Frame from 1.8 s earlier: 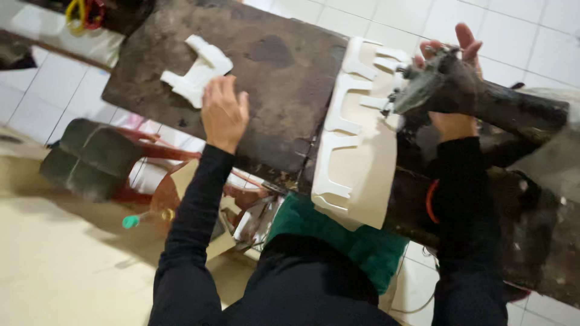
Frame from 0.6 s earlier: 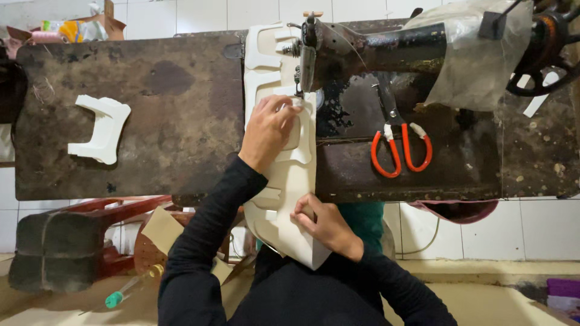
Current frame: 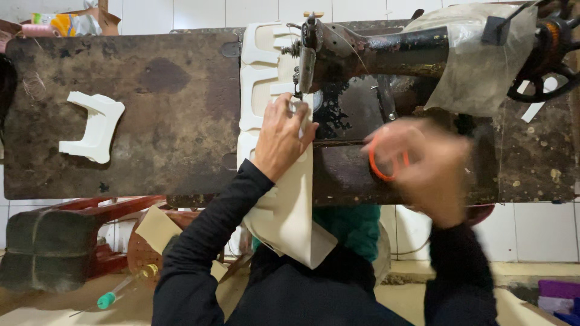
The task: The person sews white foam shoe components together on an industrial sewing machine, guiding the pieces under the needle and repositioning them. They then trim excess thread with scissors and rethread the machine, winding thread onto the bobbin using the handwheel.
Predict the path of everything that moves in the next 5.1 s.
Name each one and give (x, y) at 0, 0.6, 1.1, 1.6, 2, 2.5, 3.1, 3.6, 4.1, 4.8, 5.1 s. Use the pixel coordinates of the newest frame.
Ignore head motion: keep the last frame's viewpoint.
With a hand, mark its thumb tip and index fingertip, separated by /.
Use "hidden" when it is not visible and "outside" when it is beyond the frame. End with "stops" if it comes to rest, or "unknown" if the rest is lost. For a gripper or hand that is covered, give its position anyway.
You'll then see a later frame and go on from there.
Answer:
long cream foam strip: (281, 149) (277, 148) (271, 143) (250, 136) (250, 136) (254, 135) (265, 128) (274, 145) (284, 147) (284, 143) (282, 139)
white U-shaped foam piece: (299, 129) (299, 127) (292, 126) (278, 112) (278, 115) (281, 115) (287, 127) (298, 130) (302, 128) (300, 126) (295, 115)
left hand: (314, 126)/(303, 109) (307, 125)/(303, 105) (299, 123)/(301, 106) (283, 123)/(292, 108) (284, 118)/(287, 109) (283, 121)/(287, 113) (300, 131)/(299, 108) (308, 132)/(297, 108) (306, 149)/(300, 121) (303, 142)/(298, 115) (297, 135)/(295, 112)
right hand: (387, 157)/(384, 149) (563, 41)/(557, 50) (470, 82)/(473, 72) (330, 75)/(327, 62) (330, 82)/(329, 64) (330, 82)/(328, 68) (327, 110)/(327, 117) (292, 235)/(300, 234) (340, 234)/(329, 221) (318, 122)/(308, 108) (319, 124)/(308, 110)

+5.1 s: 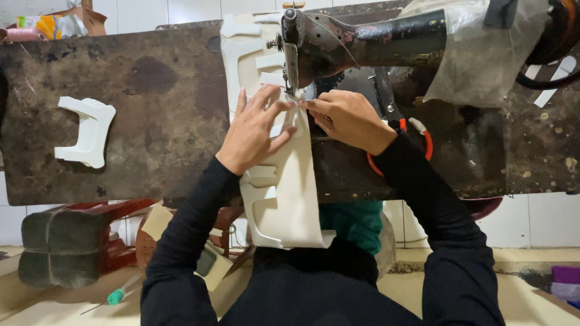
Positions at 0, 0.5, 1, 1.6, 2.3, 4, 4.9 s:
long cream foam strip: (276, 136) (273, 132) (271, 127) (270, 125) (281, 121) (286, 122) (280, 128)
white U-shaped foam piece: (290, 110) (288, 102) (288, 91) (285, 86) (275, 69) (271, 62) (282, 65)
black sewing machine handwheel: (551, 38) (551, 38) (551, 38) (551, 38) (551, 38) (558, 32) (525, 56)
left hand: (293, 131)/(289, 107) (289, 117)/(277, 88) (283, 110)/(283, 88) (279, 98)/(283, 87) (280, 104)/(278, 87) (279, 104)/(279, 90) (220, 120)/(208, 104)
right hand: (315, 118)/(303, 104) (313, 116)/(303, 104) (332, 70)/(329, 58) (321, 73)/(317, 68) (321, 78)/(318, 71) (572, 8)/(572, 4) (313, 32)/(305, 16)

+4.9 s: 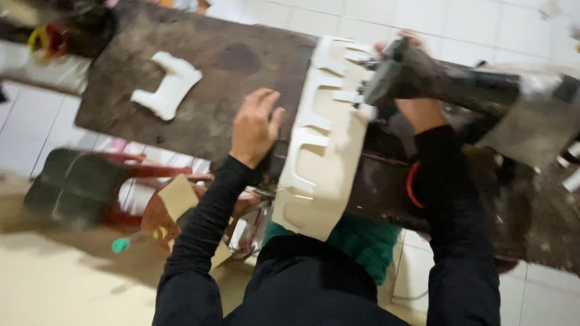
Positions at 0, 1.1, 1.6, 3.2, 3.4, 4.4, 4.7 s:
long cream foam strip: (328, 136) (325, 132) (324, 133) (317, 135) (315, 135) (304, 131) (290, 116)
white U-shaped foam piece: (175, 87) (348, 142) (348, 140) (343, 134) (342, 132) (336, 128) (330, 118)
black sewing machine handwheel: (569, 104) (569, 104) (569, 104) outside outside outside outside
left hand: (279, 112)/(275, 95) (337, 134)/(344, 121) (337, 132)/(346, 122) (353, 133)/(348, 114) (350, 135)/(347, 117) (341, 131)/(344, 118) (332, 130)/(338, 118)
right hand: (384, 66)/(381, 51) (327, 188)/(358, 139) (326, 188)/(358, 139) outside outside (445, 137)/(452, 131) (388, 74)/(385, 59)

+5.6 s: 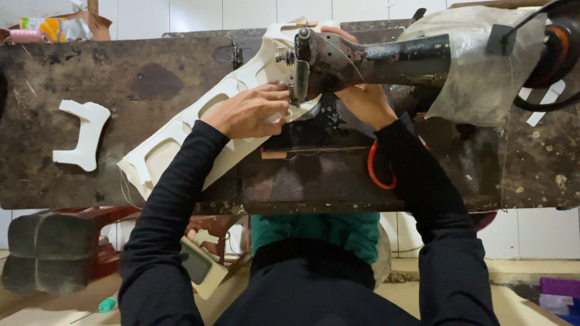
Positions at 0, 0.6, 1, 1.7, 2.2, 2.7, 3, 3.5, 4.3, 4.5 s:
long cream foam strip: (236, 120) (262, 140) (273, 135) (278, 155) (283, 149) (279, 137) (276, 136) (272, 136) (266, 133) (267, 133)
white U-shaped foam piece: hidden (287, 71) (286, 75) (285, 73) (285, 75) (286, 71) (284, 68) (283, 55) hidden hidden
white U-shaped foam piece: (275, 120) (284, 132) (297, 133) (298, 136) (302, 132) (299, 132) (297, 130) (292, 119) (290, 104) (289, 102)
left hand: (281, 125)/(279, 118) (297, 135)/(290, 115) (307, 137)/(294, 114) (300, 150)/(305, 124) (300, 155)/(301, 131) (304, 148)/(298, 125) (301, 147)/(295, 123) (291, 136)/(286, 111) (283, 120)/(286, 96) (283, 118)/(287, 98)
right hand: (328, 81)/(326, 72) (327, 82)/(326, 79) (325, 146)/(329, 150) (326, 236)/(334, 243) (340, 243)/(349, 240) (317, 123)/(308, 111) (316, 126)/(307, 113) (315, 125)/(304, 111) (316, 120)/(308, 109) (325, 98)/(323, 93)

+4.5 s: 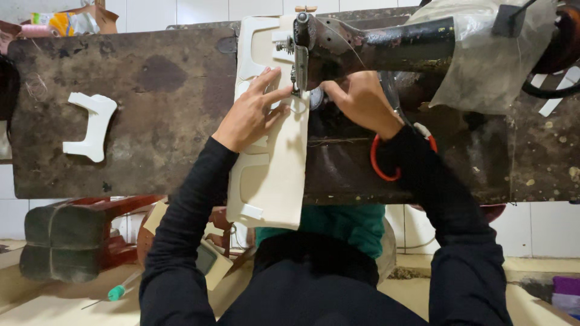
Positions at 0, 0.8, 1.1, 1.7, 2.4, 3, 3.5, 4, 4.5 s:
long cream foam strip: (270, 125) (264, 116) (276, 120) (287, 122) (285, 121) (281, 114) (283, 115) (296, 110) (287, 114)
white U-shaped foam piece: hidden hidden hidden (262, 44) (264, 39) (260, 31) hidden hidden hidden
white U-shaped foam piece: (293, 93) (290, 86) (290, 80) (279, 77) (279, 74) (278, 68) (288, 71) (289, 64) (289, 64)
white U-shaped foam piece: (97, 127) (97, 127) (97, 127) (97, 127) (97, 127) (97, 127) (97, 127) (105, 122) (285, 128)
black sewing machine handwheel: (555, 45) (555, 45) (555, 45) (555, 45) (555, 45) (566, 37) (557, 45) stops
left hand: (286, 110)/(291, 90) (281, 94)/(289, 83) (281, 103)/(284, 86) (291, 112)/(284, 96) (288, 114)/(283, 105) (283, 105)/(285, 87) (248, 111)/(240, 93) (122, 130)/(104, 125) (280, 140)/(272, 135)
right hand: (329, 89)/(327, 85) (331, 82)/(327, 84) (330, 84)/(334, 96) (328, 79)/(323, 73) (326, 80)/(325, 84) outside/(575, 11) (457, 80)/(457, 69) (335, 37)/(349, 14) (309, 181)/(321, 112)

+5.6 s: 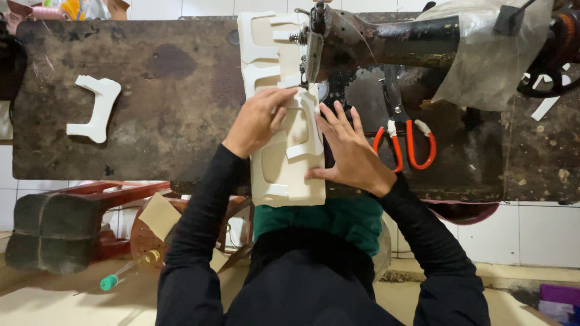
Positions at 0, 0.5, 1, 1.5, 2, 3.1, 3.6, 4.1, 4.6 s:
long cream foam strip: (284, 110) (283, 110) (283, 109) (279, 107) (277, 108) (258, 87) (258, 88) (262, 95) (273, 108)
white U-shaped foam piece: (312, 124) (311, 126) (309, 120) (305, 116) (304, 117) (285, 100) (285, 102) (290, 107) (300, 117)
left hand: (281, 109)/(293, 93) (278, 115)/(290, 104) (319, 124)/(311, 100) (314, 120)/(309, 99) (313, 121)/(309, 99) (285, 118)/(294, 98) (285, 121)/(293, 102) (293, 118)/(294, 99) (303, 124)/(300, 104)
right hand: (305, 178)/(319, 115) (305, 179)/(319, 114) (313, 165)/(325, 114) (536, 30)/(553, 20) (532, 47)/(544, 42) (345, 81)/(343, 76) (337, 75)/(337, 61) (336, 75)/(337, 77) (332, 77)/(339, 85)

